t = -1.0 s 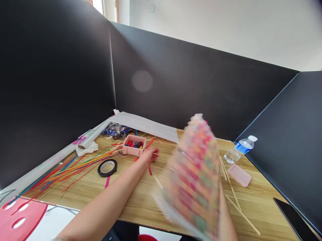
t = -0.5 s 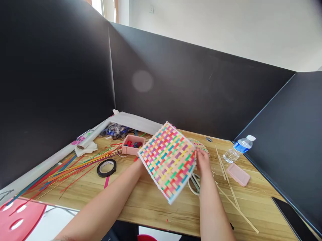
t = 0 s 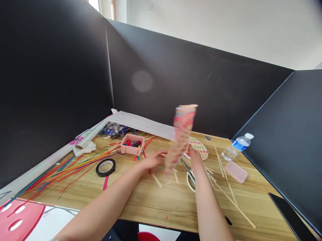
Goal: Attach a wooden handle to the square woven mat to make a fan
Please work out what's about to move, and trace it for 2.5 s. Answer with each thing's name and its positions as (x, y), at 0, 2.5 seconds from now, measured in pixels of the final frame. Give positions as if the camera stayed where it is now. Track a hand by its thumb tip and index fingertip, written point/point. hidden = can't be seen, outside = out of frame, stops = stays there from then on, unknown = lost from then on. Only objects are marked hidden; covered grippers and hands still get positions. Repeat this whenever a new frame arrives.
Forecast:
square multicolored woven fan with wooden handle: (181, 136) (149, 135)
oval woven bamboo fan: (198, 148) (193, 142)
left hand: (166, 161)/(165, 154) (167, 152)/(167, 151)
right hand: (183, 147)/(183, 144) (208, 164)/(211, 170)

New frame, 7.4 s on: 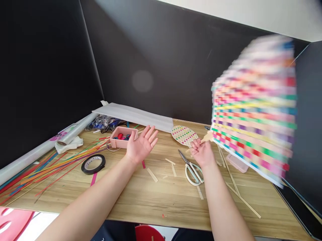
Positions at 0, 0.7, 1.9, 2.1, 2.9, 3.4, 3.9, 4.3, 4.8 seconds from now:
square multicolored woven fan with wooden handle: (252, 114) (279, 178) (263, 157) (181, 137) (166, 114) (161, 128) (162, 147) (164, 156) (159, 152)
left hand: (134, 129)/(149, 125) (140, 131)/(150, 128) (144, 132)/(154, 130) (143, 131)/(156, 130) (146, 131)/(152, 127) (144, 130)/(148, 129) (145, 132)/(149, 133) (153, 143)/(153, 140) (150, 138)/(150, 136)
right hand: (204, 134)/(200, 145) (199, 137)/(199, 152) (195, 136)/(188, 142) (193, 139)/(189, 142) (199, 139)/(200, 138) (185, 150)/(185, 154) (181, 187)/(179, 174) (192, 211)/(189, 204) (193, 207)/(189, 195)

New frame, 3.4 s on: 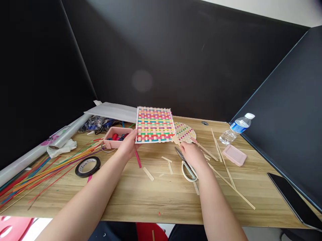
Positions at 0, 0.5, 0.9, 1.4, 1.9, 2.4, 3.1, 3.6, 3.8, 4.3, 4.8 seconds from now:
square multicolored woven fan with wooden handle: (155, 126) (157, 146) (160, 154) (154, 151) (160, 143) (162, 123) (173, 98) (144, 102) (143, 100) (138, 103) (137, 105)
left hand: (138, 129)/(142, 128) (140, 131)/(143, 132) (148, 142)/(148, 139) (145, 137)/(145, 135) (140, 136)/(144, 138) (132, 137)/(129, 135) (162, 151)/(166, 149) (143, 136)/(147, 134) (136, 134)/(141, 133) (136, 129)/(139, 134) (137, 129)/(140, 135)
right hand: (181, 147)/(181, 151) (176, 184)/(174, 172) (187, 208)/(185, 201) (189, 203)/(185, 192) (191, 182)/(192, 183) (188, 167)/(187, 168) (163, 144)/(165, 141) (155, 153)/(157, 152) (153, 155)/(152, 153) (154, 157)/(151, 156) (154, 155)/(153, 158)

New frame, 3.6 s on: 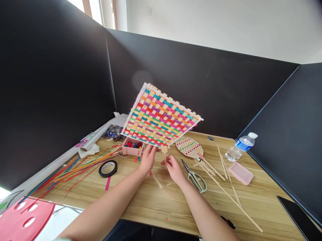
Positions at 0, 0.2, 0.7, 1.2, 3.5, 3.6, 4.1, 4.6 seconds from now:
square multicolored woven fan with wooden handle: (158, 118) (158, 117) (154, 119) (153, 121) (173, 116) (172, 106) (181, 103) (186, 118)
left hand: (156, 146)/(159, 145) (152, 144)/(154, 144) (152, 141)/(153, 144) (152, 140)/(153, 145) (183, 160)/(183, 159) (179, 152)/(177, 149) (172, 148)/(169, 148) (176, 154)/(172, 155)

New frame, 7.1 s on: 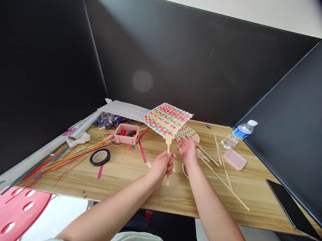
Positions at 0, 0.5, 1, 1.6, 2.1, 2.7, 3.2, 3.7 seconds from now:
square multicolored woven fan with wooden handle: (167, 120) (157, 144) (158, 147) (158, 147) (156, 146) (158, 143) (158, 146) (158, 146)
scissors with pale handles: (185, 170) (185, 170) (184, 162) (202, 166) stops
clear water bottle with blue label: (238, 135) (238, 135) (238, 135) (238, 135) (238, 135) (238, 135) (237, 135) (204, 133)
white bottle cap: (253, 123) (253, 123) (253, 123) (253, 123) (253, 123) (253, 123) (252, 123) (229, 128)
left hand: (174, 152)/(174, 157) (163, 185)/(161, 195) (160, 185)/(155, 195) (130, 188)/(127, 199) (164, 231)/(172, 216) (175, 216)/(180, 200) (163, 209)/(172, 198) (182, 161)/(187, 147)
right hand: (189, 137)/(185, 137) (194, 140)/(196, 140) (184, 159)/(185, 156) (212, 181)/(209, 177) (224, 182)/(225, 183) (235, 191)/(234, 190) (246, 121)/(255, 121) (221, 123)/(225, 131)

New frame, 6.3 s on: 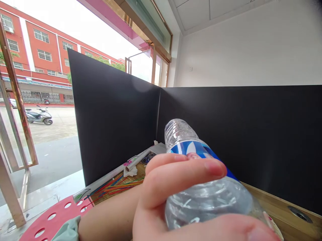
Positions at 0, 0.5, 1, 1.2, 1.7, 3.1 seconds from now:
clear water bottle with blue label: hidden hidden (173, 223) (162, 234) (158, 232) outside
white bottle cap: hidden hidden hidden (178, 212) hidden outside

